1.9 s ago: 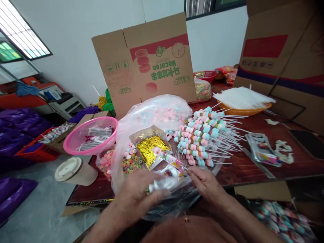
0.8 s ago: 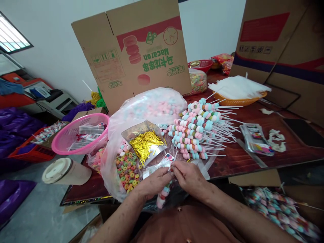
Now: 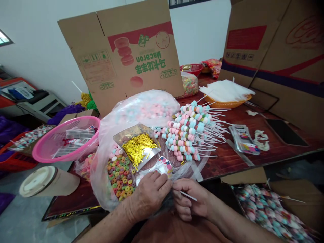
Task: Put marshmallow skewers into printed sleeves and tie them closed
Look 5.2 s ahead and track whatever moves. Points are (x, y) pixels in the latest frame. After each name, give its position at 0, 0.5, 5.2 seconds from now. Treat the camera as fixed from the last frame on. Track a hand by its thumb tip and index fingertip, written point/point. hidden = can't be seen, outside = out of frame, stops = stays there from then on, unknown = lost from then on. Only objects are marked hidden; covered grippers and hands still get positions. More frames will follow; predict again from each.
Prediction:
marshmallow skewer in printed sleeve: (165, 189) (121, 199) hidden
left hand: (166, 188)/(171, 186) (125, 179)/(124, 180) unknown
right hand: (173, 187)/(182, 191) (151, 159)/(151, 162) (253, 136)/(258, 133)

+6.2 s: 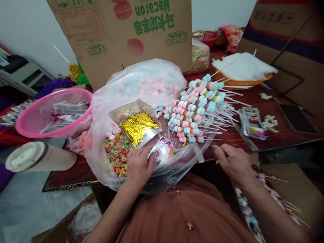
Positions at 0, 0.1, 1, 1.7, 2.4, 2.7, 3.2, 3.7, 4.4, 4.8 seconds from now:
pastel marshmallow skewer: hidden hidden hidden hidden (192, 144) (189, 144) (189, 155) (180, 162) (178, 163) (159, 154)
clear printed sleeve: hidden hidden (164, 144) (163, 146) (157, 152) (158, 152) (162, 151) (168, 161) (167, 165) (149, 151)
left hand: (153, 154)/(153, 147) (160, 155)/(157, 144) (165, 157)/(163, 156) (156, 154)/(157, 149) (148, 156)/(152, 154) (150, 157)/(155, 156) (158, 155)/(161, 157) (181, 181)/(172, 169) (186, 179)/(194, 149) (140, 136)/(140, 137)
right hand: (217, 147)/(224, 157) (196, 158)/(199, 160) (164, 159)/(168, 156) (217, 118)/(213, 121) (237, 149)/(227, 145) (234, 152)/(225, 149) (230, 155)/(219, 155) (217, 156)/(207, 160) (198, 161)/(193, 166) (182, 164)/(181, 172)

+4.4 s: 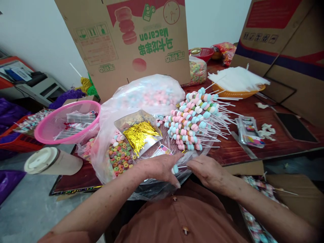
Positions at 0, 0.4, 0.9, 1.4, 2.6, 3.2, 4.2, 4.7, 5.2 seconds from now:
pastel marshmallow skewer: (175, 169) (157, 160) (155, 158) (154, 160) (156, 157) (154, 156) (154, 150) (153, 151) (155, 154)
clear printed sleeve: (165, 170) (148, 156) (145, 154) (142, 151) (149, 152) (144, 152) (152, 149) (153, 151) (155, 154)
left hand: (182, 183)/(188, 155) (140, 143)/(141, 144) (133, 138)/(142, 142) (132, 136)/(142, 135) (144, 136)/(154, 148) (131, 134)/(142, 132) (136, 129)/(148, 139) (131, 131)/(143, 132) (136, 133)/(145, 136)
right hand: (193, 167)/(189, 172) (179, 170)/(178, 177) (177, 174)/(175, 179) (176, 174)/(176, 182) (177, 171)/(177, 180) (176, 168)/(176, 177) (174, 166)/(170, 168) (174, 166)/(173, 172) (182, 163)/(177, 163)

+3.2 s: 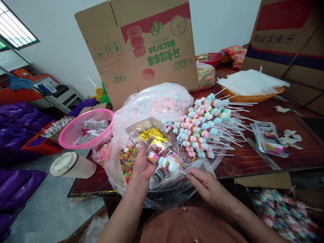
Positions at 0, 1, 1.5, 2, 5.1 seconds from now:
clear printed sleeve: (154, 158) (162, 156) (164, 158) (165, 160) (169, 163)
left hand: (142, 140)/(152, 139) (146, 136)/(159, 145) (142, 138)/(153, 138) (146, 139)/(155, 143) (150, 139)/(156, 148)
right hand: (187, 177)/(188, 185) (185, 174)/(181, 176) (185, 174)/(184, 180) (193, 171)/(188, 171) (185, 174)/(182, 177)

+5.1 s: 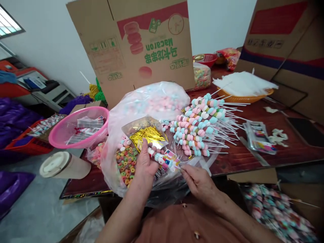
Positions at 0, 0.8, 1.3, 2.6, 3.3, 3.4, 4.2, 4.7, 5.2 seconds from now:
pastel marshmallow skewer: (160, 159) (159, 154) (167, 171) (156, 183) (133, 184) (129, 185) (149, 193) (149, 195) (154, 189)
clear printed sleeve: (166, 161) (166, 157) (168, 168) (156, 183) (132, 182) (129, 182) (150, 191) (149, 193) (154, 187)
gold twist tie: hidden hidden hidden hidden hidden (145, 144) (149, 170) (152, 174) (162, 166)
left hand: (147, 137)/(154, 146) (169, 168)/(165, 162) (169, 164)/(168, 167) (154, 186)/(155, 186) unknown
right hand: (182, 172)/(179, 175) (185, 164)/(185, 172) (182, 156)/(181, 158) (159, 184)/(165, 192) (147, 144)/(150, 148) (146, 147)/(149, 150) (153, 174)/(151, 174) (154, 172)/(158, 180) (163, 172)/(166, 180)

